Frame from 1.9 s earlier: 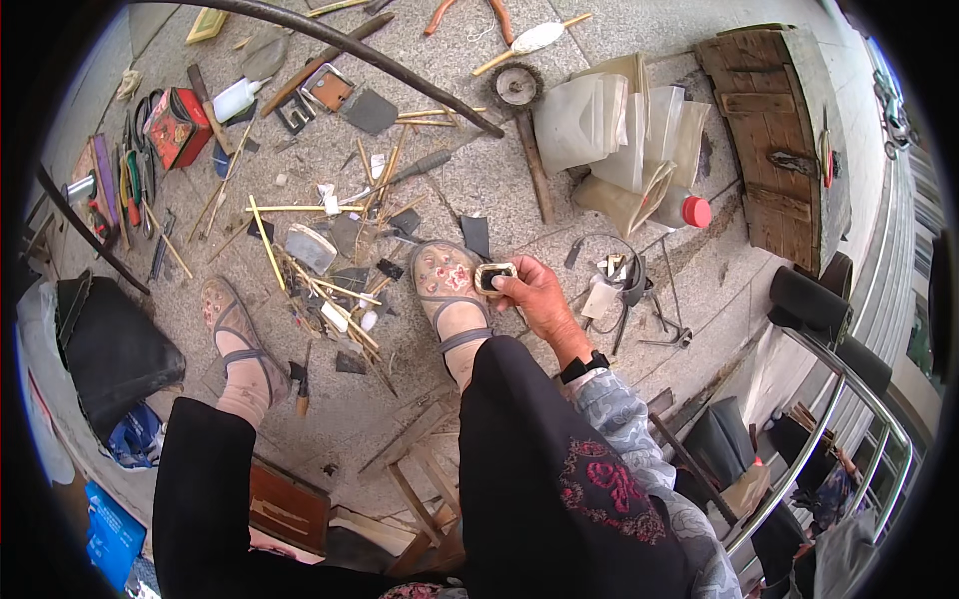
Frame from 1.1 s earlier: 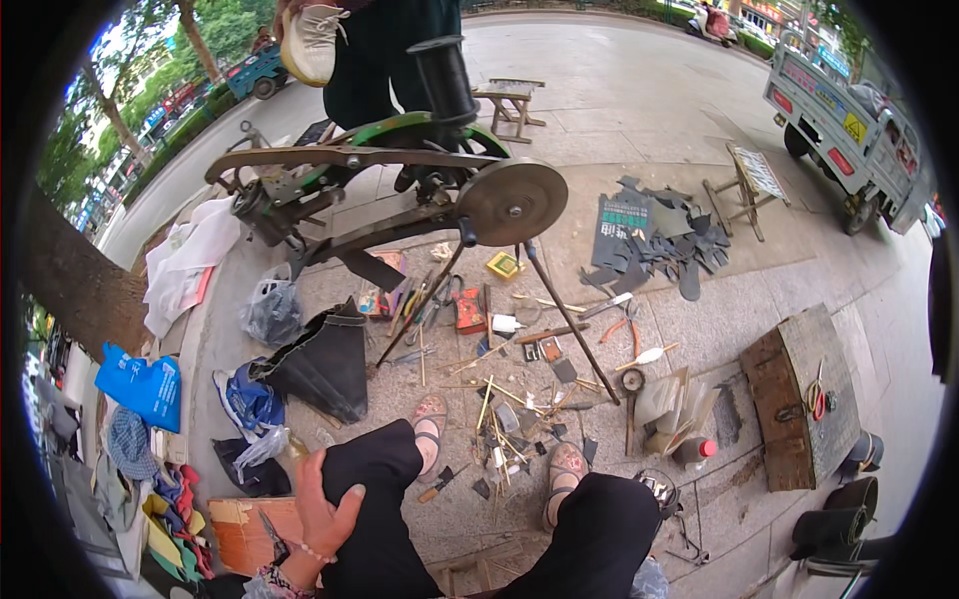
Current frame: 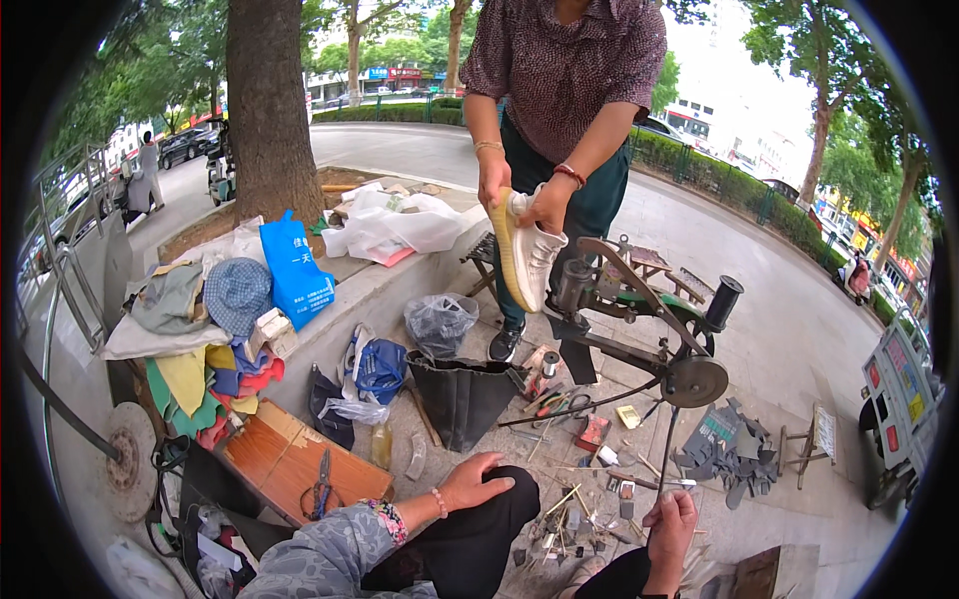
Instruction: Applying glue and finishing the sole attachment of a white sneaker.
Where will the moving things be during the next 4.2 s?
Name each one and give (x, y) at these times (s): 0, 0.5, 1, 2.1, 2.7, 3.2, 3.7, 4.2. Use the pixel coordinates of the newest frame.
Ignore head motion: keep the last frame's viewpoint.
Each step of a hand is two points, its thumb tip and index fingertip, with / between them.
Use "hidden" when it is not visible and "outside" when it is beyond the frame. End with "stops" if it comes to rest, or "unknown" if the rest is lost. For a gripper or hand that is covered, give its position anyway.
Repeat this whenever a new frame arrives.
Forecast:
white sneaker with yellow sole: (526, 249) (526, 249) (530, 335) (594, 545) (581, 597) outside (516, 586) (489, 578)
left hand: (508, 481)/(498, 452) (516, 349)/(478, 331) (491, 350)/(484, 342) (530, 569)/(539, 545) outside/(557, 583) outside/(552, 598) outside/(513, 586) (412, 569)/(409, 555)
right hand: (669, 496)/(664, 503) (580, 522)/(580, 526) (542, 546)/(547, 538) (652, 556)/(622, 530) (624, 594)/(631, 576) (626, 587)/(632, 569) (589, 548)/(605, 526) (563, 527)/(579, 503)

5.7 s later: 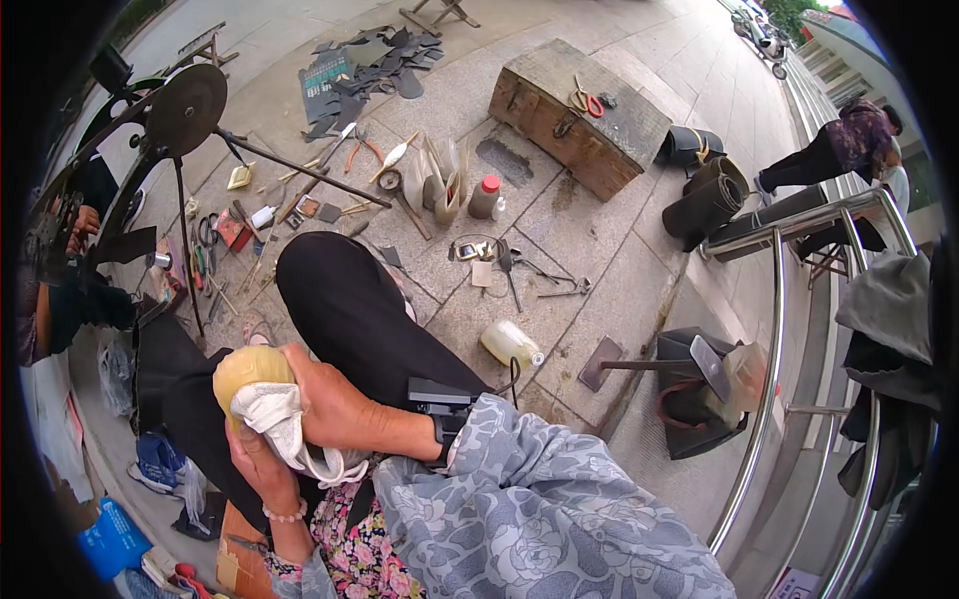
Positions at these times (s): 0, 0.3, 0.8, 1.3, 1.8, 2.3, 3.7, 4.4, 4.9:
white sneaker with yellow sole: (277, 412) (271, 398) (276, 402) (291, 390) (298, 381) (356, 404) (324, 316) (288, 231) (297, 234)
plastic bottle of yellowish liquid: (511, 346) (511, 346) (499, 343) (494, 333) (520, 326) hidden hidden hidden hidden
left hand: (240, 425)/(240, 396) (241, 410)/(247, 387) (257, 405)/(252, 387) (245, 388)/(265, 376) (277, 397)/(273, 388) (337, 423)/(313, 395) (185, 412)/(170, 395) (247, 331)/(239, 318) (251, 327)/(241, 320)
right hand: (271, 417)/(281, 366) (317, 419)/(307, 360) (511, 361)/(516, 350) (502, 335)/(498, 344) (512, 331)/(512, 341) (390, 287)/(388, 241) (334, 311)/(364, 203) (281, 220)/(306, 158) (282, 208)/(315, 162)

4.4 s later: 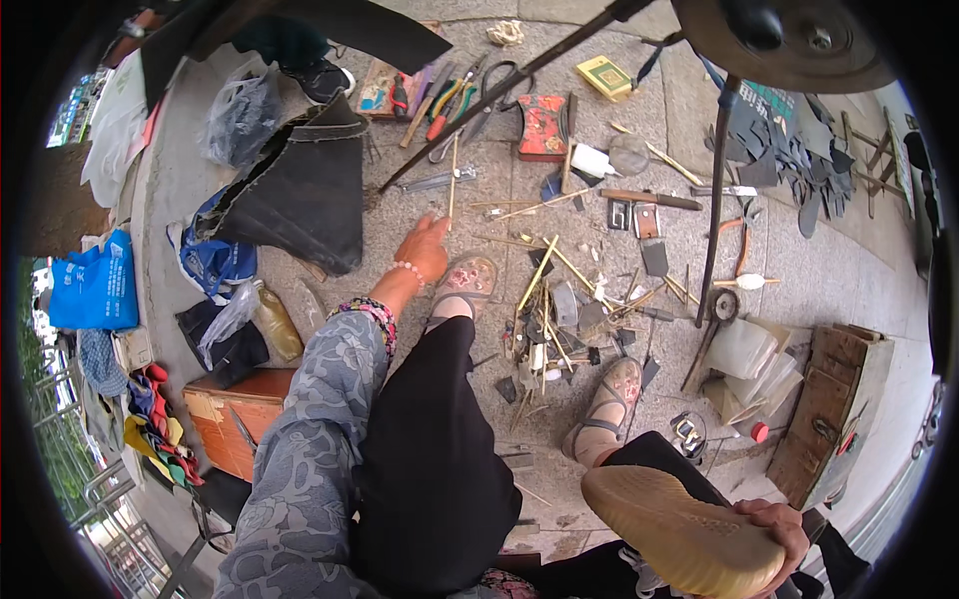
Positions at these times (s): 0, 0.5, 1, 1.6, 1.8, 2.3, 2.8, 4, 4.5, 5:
white sneaker with yellow sole: (682, 532) (679, 521) (675, 538) (667, 560) (666, 560) (664, 564) (655, 551) (726, 507) (570, 594) outside
thin pale bamboo stick: (453, 177) (451, 179) (496, 213) (478, 248) (508, 299) (463, 237) (435, 252) (435, 252) hidden hidden
glue-stained bamboo stick: hidden hidden hidden hidden (560, 358) (560, 358) (547, 341) outside outside outside
left hand: (441, 250)/(444, 220) (449, 242)/(443, 217) (457, 248)/(467, 228) (442, 271)/(448, 260) (466, 297)/(478, 293) (426, 265)/(440, 247) (530, 329)/(544, 314) (207, 480)/(208, 451) (218, 506)/(232, 491) outside
right hand: (697, 586)/(786, 513) (713, 583)/(780, 520) outside/(772, 547) outside/(759, 560) outside/(762, 560) outside/(763, 563) outside/(760, 563) (779, 536)/(817, 518) outside/(717, 566) outside

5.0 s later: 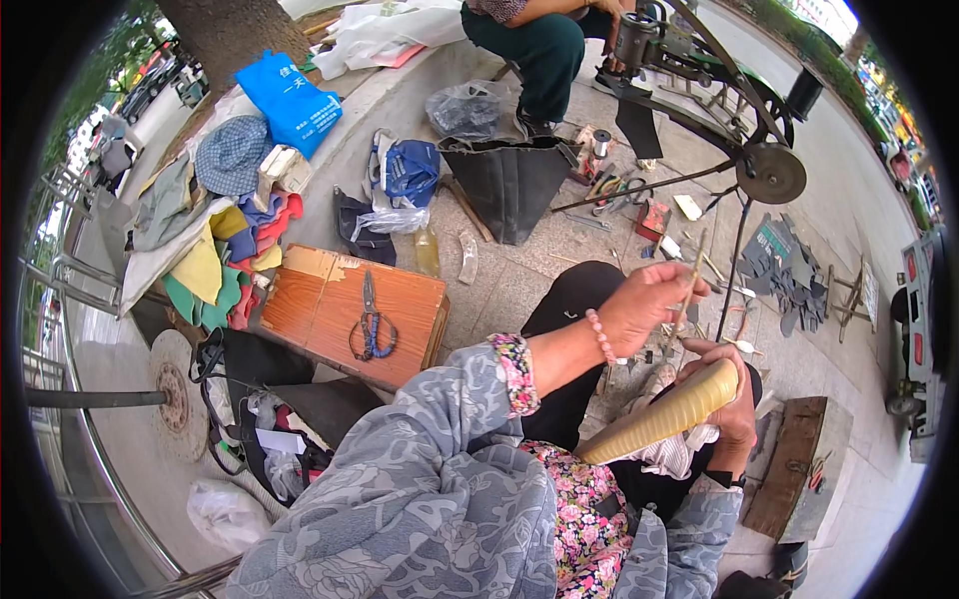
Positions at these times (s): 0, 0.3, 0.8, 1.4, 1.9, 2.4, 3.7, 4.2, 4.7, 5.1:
white sneaker with yellow sole: (662, 422) (663, 416) (648, 403) (642, 400) (635, 409) (643, 410) (650, 410) (612, 396) (614, 372) (519, 264)
glue-stained bamboo stick: (688, 292) (712, 278) (732, 295) (734, 294) (738, 301) (812, 352) (729, 437) (733, 440) (697, 347) hidden
left hand: (692, 279)/(701, 286) (721, 248)/(732, 255) (707, 295)/(712, 306) (685, 320)/(683, 322) (680, 313)/(671, 318) (636, 375)/(644, 360) (645, 366)/(634, 362) (628, 381)/(627, 382) (625, 346)/(625, 338) (485, 242)/(504, 234)
right hand: (692, 419)/(706, 355) (691, 419)/(706, 353) (674, 383)/(685, 344) (668, 372)/(681, 349) (659, 383)/(674, 354) (659, 386)/(685, 350) (709, 424)/(707, 410) unknown

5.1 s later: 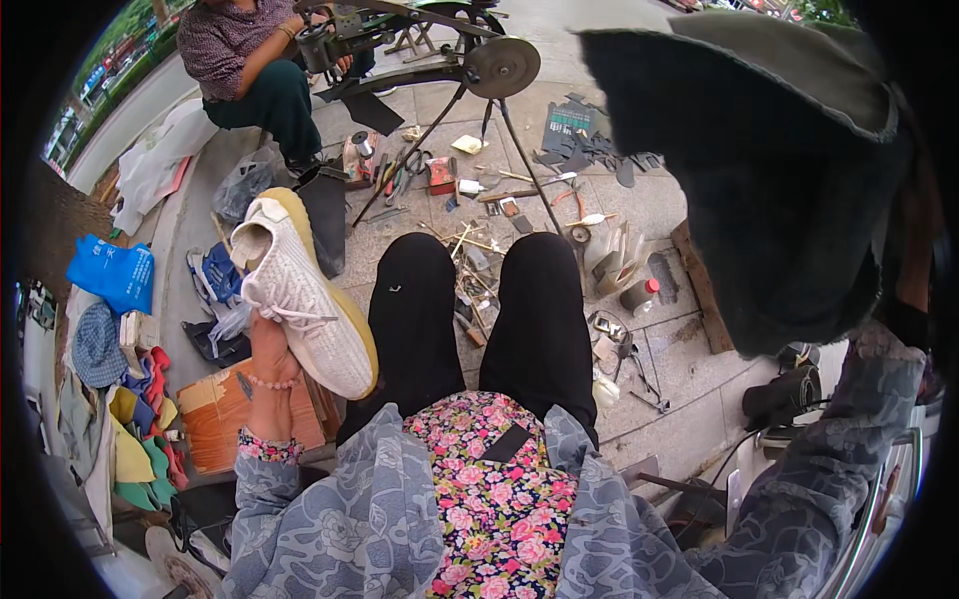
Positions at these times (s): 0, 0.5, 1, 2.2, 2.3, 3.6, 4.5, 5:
white sneaker with yellow sole: (304, 292) (167, 368) (281, 338) (210, 342) (214, 341) (192, 337) (311, 382) (336, 382)
blue-grey work cloth: (676, 489) (371, 331) (422, 337) (457, 320) (453, 319) (409, 321) (448, 310) (447, 312)
left hand: (267, 294)/(280, 277) (164, 377)/(170, 355) (250, 335)/(273, 316) (219, 334)/(241, 311) (220, 334)/(243, 311) (208, 317)/(235, 306) (278, 364)/(349, 358) (293, 340)/(351, 336)

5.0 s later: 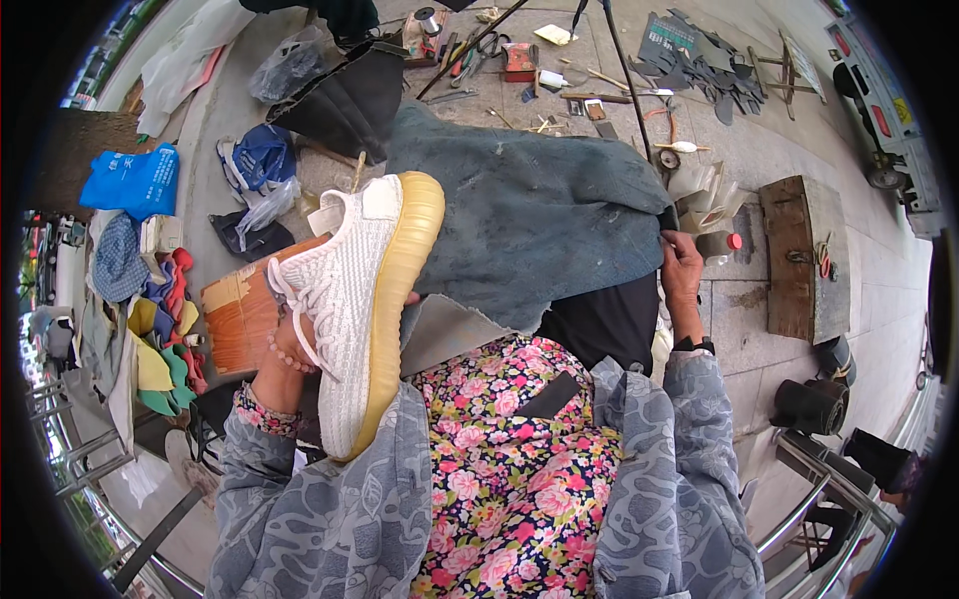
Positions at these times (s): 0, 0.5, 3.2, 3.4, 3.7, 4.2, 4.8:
white sneaker with yellow sole: (364, 307) (359, 276) (134, 138) (97, 294) (149, 236) (423, 131) (429, 166)
glue-stained bamboo stick: (358, 171) (357, 134) hidden hidden hidden hidden hidden
blue-grey work cloth: (517, 225) (540, 223) (554, 75) (728, 142) (620, 261) (595, 283) (588, 300)
left hand: (312, 253)/(389, 248) (304, 260)/(356, 251) (355, 297)/(363, 267) (434, 310)/(448, 289) (440, 286)/(455, 279) (466, 185)/(479, 193) (416, 145)/(436, 141)
right hand: (661, 242)/(661, 231) (681, 224)/(677, 217) unknown

